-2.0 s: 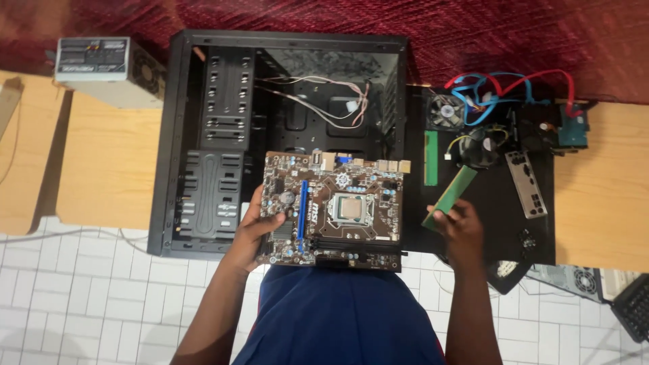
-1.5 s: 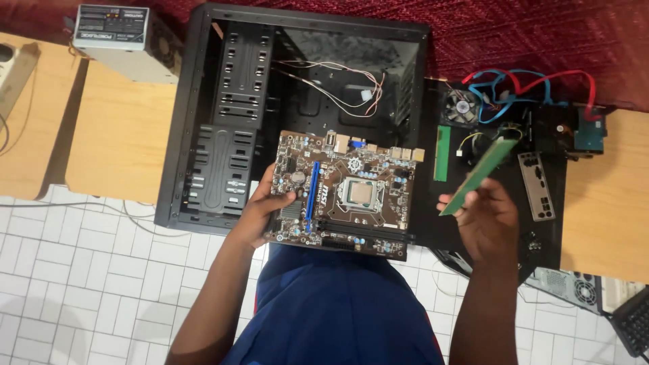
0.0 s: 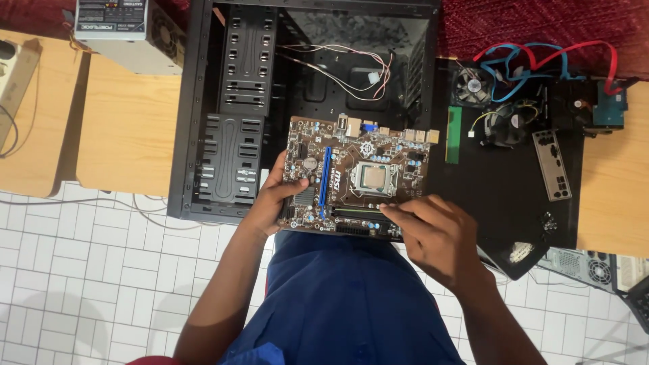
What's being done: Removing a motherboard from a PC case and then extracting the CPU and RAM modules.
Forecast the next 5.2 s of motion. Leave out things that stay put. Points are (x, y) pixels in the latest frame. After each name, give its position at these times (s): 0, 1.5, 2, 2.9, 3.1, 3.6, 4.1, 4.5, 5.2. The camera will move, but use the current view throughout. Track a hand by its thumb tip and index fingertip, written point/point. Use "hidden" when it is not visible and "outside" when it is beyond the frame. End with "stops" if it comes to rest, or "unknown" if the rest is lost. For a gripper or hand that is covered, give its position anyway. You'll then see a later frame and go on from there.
brown MSI motherboard: (355, 179) (354, 179) (353, 178) (354, 179) (354, 178) (355, 180) (370, 173) (355, 158) (352, 160)
green RAM stick: (373, 210) (374, 212) (372, 211) (377, 212) (376, 213) (378, 214) (391, 206) (381, 179) (372, 189)
left hand: (305, 182)/(299, 147) (304, 183)/(297, 148) (304, 183)/(298, 148) (303, 182)/(297, 146) (302, 183)/(296, 148) (304, 183)/(300, 155) (320, 176)/(308, 148) (315, 159)/(297, 135) (339, 186)/(287, 135)
right hand: (404, 216)/(383, 210) (406, 217)/(384, 219) (406, 216)/(385, 217) (395, 217)/(385, 214) (393, 217)/(384, 215) (440, 194)/(430, 189) (432, 196)/(428, 184) (420, 177)/(416, 166) (408, 190)/(413, 173)

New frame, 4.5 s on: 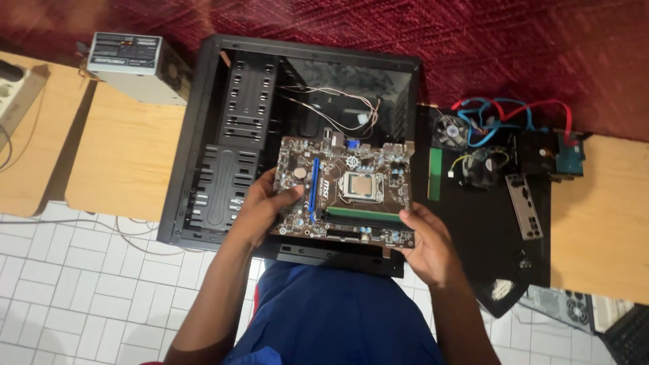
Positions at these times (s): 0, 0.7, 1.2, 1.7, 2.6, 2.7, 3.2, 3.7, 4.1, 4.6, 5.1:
brown MSI motherboard: (344, 193) (341, 194) (344, 195) (340, 192) (332, 187) (332, 186) (332, 192) (334, 193) stops
green RAM stick: (367, 214) (359, 222) (361, 223) (360, 233) (353, 227) (354, 226) (352, 228) stops
left hand: (307, 192)/(291, 169) (329, 219)/(281, 168) (331, 219)/(284, 172) (323, 232)/(269, 170) (307, 233)/(250, 165) (307, 233)/(250, 165) (308, 237)/(243, 170) (319, 241)/(245, 171) (318, 240)/(248, 178) stops
right hand: (403, 213)/(400, 203) (392, 225)/(397, 208) (392, 226)/(396, 208) (388, 241)/(397, 211) (380, 236)/(399, 202) (378, 234)/(397, 200) (375, 238)/(398, 203) (370, 242)/(404, 204) (367, 239)/(404, 202) (379, 246)/(407, 203) (382, 245)/(411, 207)

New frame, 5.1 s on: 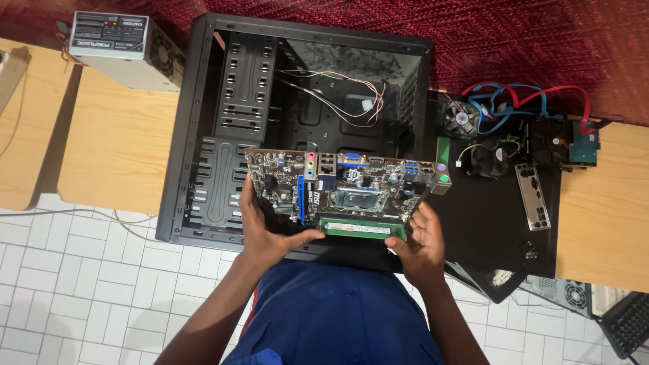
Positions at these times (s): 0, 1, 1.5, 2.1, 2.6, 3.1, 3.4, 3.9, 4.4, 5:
green RAM stick: (362, 228) (365, 212) (373, 215) (371, 218) (363, 224) (368, 222) (368, 221) (366, 223) (363, 217) (361, 217)
green RAM stick: (443, 153) (443, 153) (443, 153) (443, 153) (443, 153) (438, 169) (434, 175) (467, 172) (368, 225) (365, 226)
left hand: (320, 238)/(247, 174) (283, 231)/(274, 170) (291, 232)/(277, 165) (321, 228)/(282, 165) (282, 223)/(275, 178) (283, 235)/(281, 182) stops
right hand: (390, 240)/(419, 200) (413, 231)/(405, 196) (420, 230)/(416, 195) (419, 230)/(420, 195) (464, 197)/(461, 191) (432, 185)/(447, 178) (434, 193)/(439, 187) (461, 195)/(470, 183) (409, 229)/(398, 230) (396, 228)/(384, 233)

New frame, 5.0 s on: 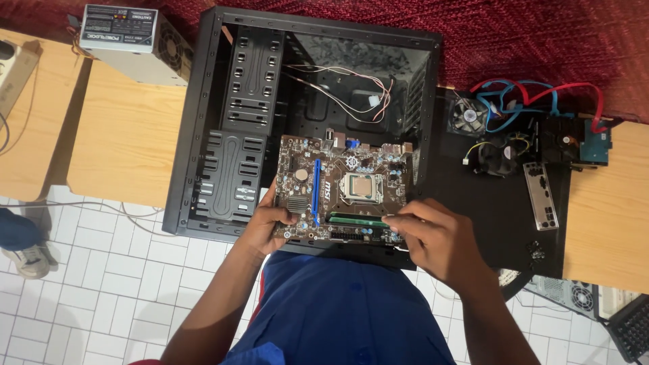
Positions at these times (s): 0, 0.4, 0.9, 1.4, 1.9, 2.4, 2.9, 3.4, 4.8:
brown MSI motherboard: (342, 192) (341, 192) (341, 192) (340, 190) (340, 187) (344, 192) (349, 185) (353, 169) (354, 160)
green RAM stick: (365, 214) (366, 216) (367, 217) (365, 213) (366, 210) (371, 220) (378, 218) (379, 200) (376, 200)
green RAM stick: (368, 221) (367, 223) (370, 222) (369, 219) (369, 217) (371, 226) (378, 224) (378, 207) (375, 209)
left hand: (290, 229)/(288, 178) (291, 226)/(289, 172) (289, 224)/(289, 173) (285, 226)/(287, 176) (286, 222)/(286, 174) (284, 235)/(283, 177) (288, 223)/(291, 190) (331, 201)/(276, 147) (298, 194)/(273, 161)
right hand: (400, 224)/(387, 228) (397, 226)/(388, 229) (396, 220)/(386, 222) (391, 217)/(386, 216) (395, 218)/(393, 206) (422, 215)/(438, 193) (416, 231)/(427, 187) (418, 213)/(424, 175) (413, 214)/(415, 171)

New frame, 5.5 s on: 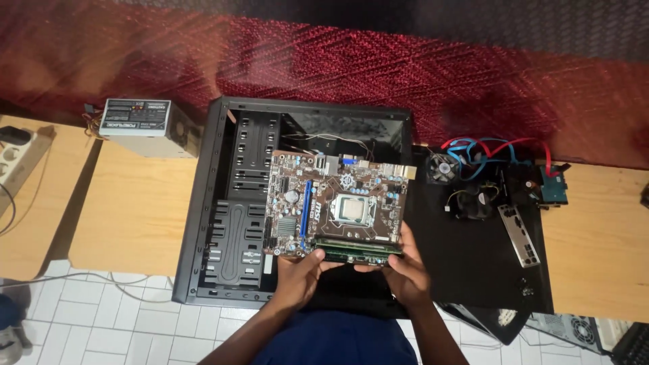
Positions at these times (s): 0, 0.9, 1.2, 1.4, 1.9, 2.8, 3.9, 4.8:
left hand: (321, 251)/(304, 283) (311, 260)/(304, 247) (313, 261)/(306, 248) (314, 263)/(307, 249) (315, 258)/(310, 244) (311, 264)/(306, 246) (313, 255)/(306, 243) (272, 226)/(277, 190)
right hand: (390, 256)/(390, 215) (393, 257)/(393, 215) (392, 258)/(392, 214) (392, 260)/(393, 214) (387, 262)/(392, 212) (384, 263)/(393, 213) (388, 254)/(392, 218) (400, 245)/(395, 217)

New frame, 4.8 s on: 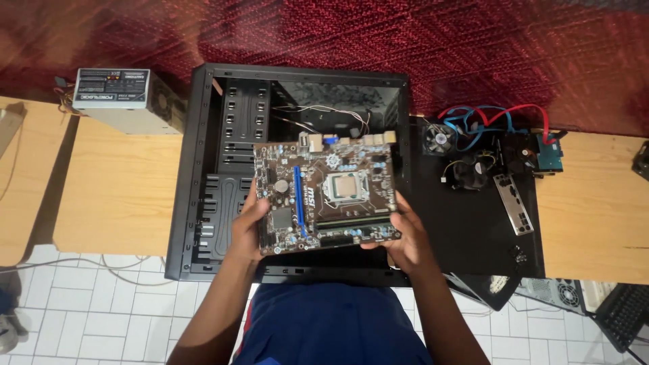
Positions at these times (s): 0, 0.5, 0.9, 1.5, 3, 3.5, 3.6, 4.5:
left hand: (265, 200)/(268, 163) (286, 208)/(273, 171) (287, 205)/(268, 177) (287, 206)/(269, 177) (274, 202)/(276, 178) (278, 196)/(280, 167) (277, 201)/(279, 168) (286, 223)/(282, 195)
right hand: (397, 218)/(391, 190) (383, 218)/(388, 200) (384, 220)/(391, 201) (374, 221)/(384, 198) (402, 224)/(394, 208) (392, 221)/(387, 203) (394, 224)/(388, 192) (406, 233)/(401, 196)

